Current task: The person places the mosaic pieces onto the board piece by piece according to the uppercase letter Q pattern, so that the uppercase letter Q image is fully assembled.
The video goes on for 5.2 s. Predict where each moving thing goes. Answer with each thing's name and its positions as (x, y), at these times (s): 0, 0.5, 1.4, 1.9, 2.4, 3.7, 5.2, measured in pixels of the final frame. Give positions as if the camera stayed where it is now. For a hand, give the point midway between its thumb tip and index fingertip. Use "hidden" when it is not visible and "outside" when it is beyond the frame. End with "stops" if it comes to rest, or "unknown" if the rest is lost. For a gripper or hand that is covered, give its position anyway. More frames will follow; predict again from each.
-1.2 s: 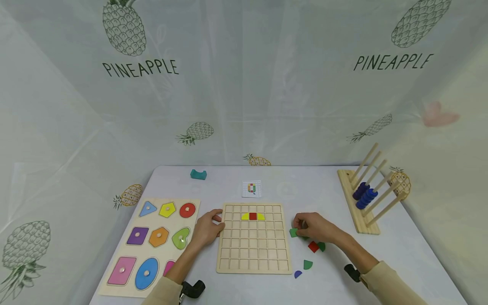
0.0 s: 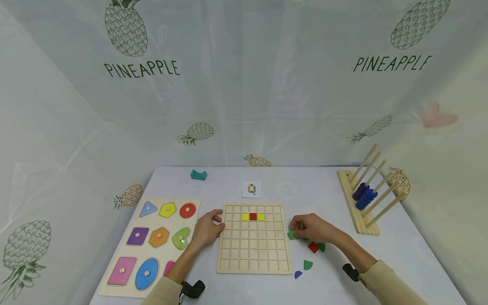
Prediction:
green square mosaic tile: (292, 235) (287, 231) (262, 222) stops
right hand: (295, 237) (292, 232) (265, 223) (264, 226) (264, 226) (263, 227) (305, 235)

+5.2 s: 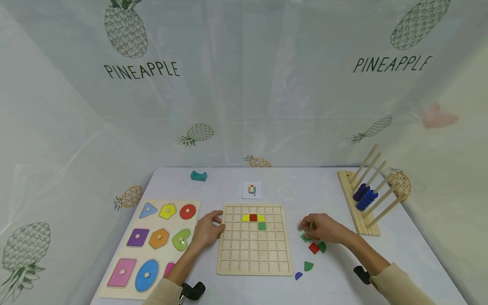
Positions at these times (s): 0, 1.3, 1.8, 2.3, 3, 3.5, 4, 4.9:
green square mosaic tile: (305, 237) (306, 236) (305, 235) (299, 233) (280, 231) (266, 234) (263, 235) (262, 236)
right hand: (305, 236) (308, 240) (308, 238) (303, 235) (282, 233) (268, 236) (264, 238) (264, 236)

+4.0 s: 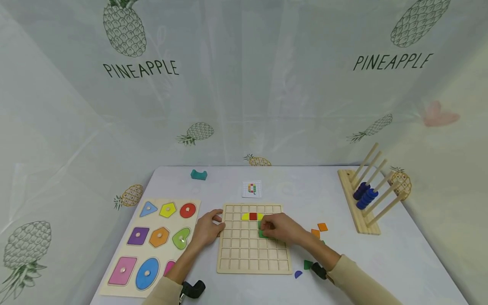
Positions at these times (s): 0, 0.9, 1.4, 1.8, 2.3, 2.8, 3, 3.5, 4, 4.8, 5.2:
orange square mosaic tile: (323, 226) (323, 226) (323, 226) (323, 226) (323, 226) (323, 226) (323, 226) (322, 226) (320, 225) (312, 221) (296, 216)
right hand: (264, 236) (263, 235) (264, 235) (264, 235) (277, 231) (313, 227) (320, 229) (325, 230) (322, 229) (316, 223) (299, 216)

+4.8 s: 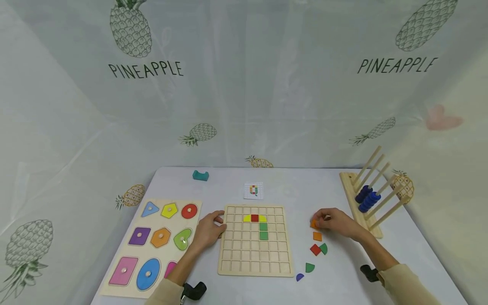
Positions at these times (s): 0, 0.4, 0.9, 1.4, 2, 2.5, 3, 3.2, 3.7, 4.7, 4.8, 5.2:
orange square mosaic tile: (314, 224) (298, 218) (265, 217) (250, 222) (247, 226) stops
right hand: (318, 225) (302, 218) (267, 216) (250, 222) (246, 226) (246, 227) (246, 228) (246, 227) (262, 221) (319, 238) stops

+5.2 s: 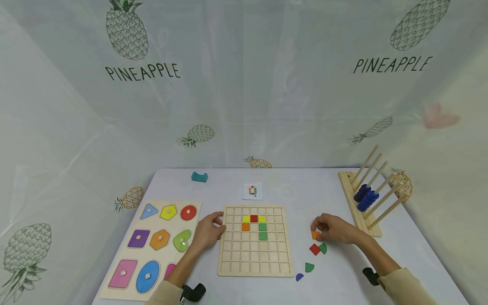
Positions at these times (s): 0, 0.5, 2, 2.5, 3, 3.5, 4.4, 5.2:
orange square mosaic tile: (316, 235) (316, 233) (300, 221) (287, 219) (274, 219) (262, 220) (246, 232) (245, 235)
right hand: (318, 238) (319, 238) (301, 225) (288, 221) (276, 220) (264, 222) (245, 233) (244, 236)

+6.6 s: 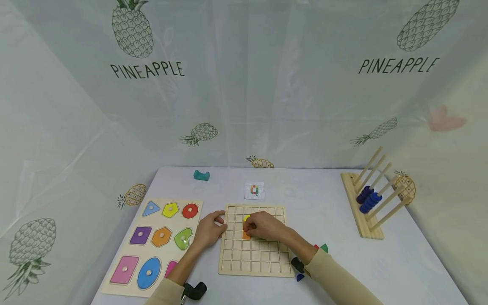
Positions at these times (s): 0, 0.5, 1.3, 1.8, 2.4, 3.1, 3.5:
green quarter-circle mosaic tile: (324, 247) (324, 247) (324, 247) (324, 247) (324, 249) (314, 251) (312, 250)
red square mosaic tile: (316, 247) (316, 247) (316, 247) (316, 247) (316, 247) (304, 249) (303, 248)
right hand: (247, 236) (246, 236) (292, 235) (324, 248) (329, 254) (318, 256) (315, 254)

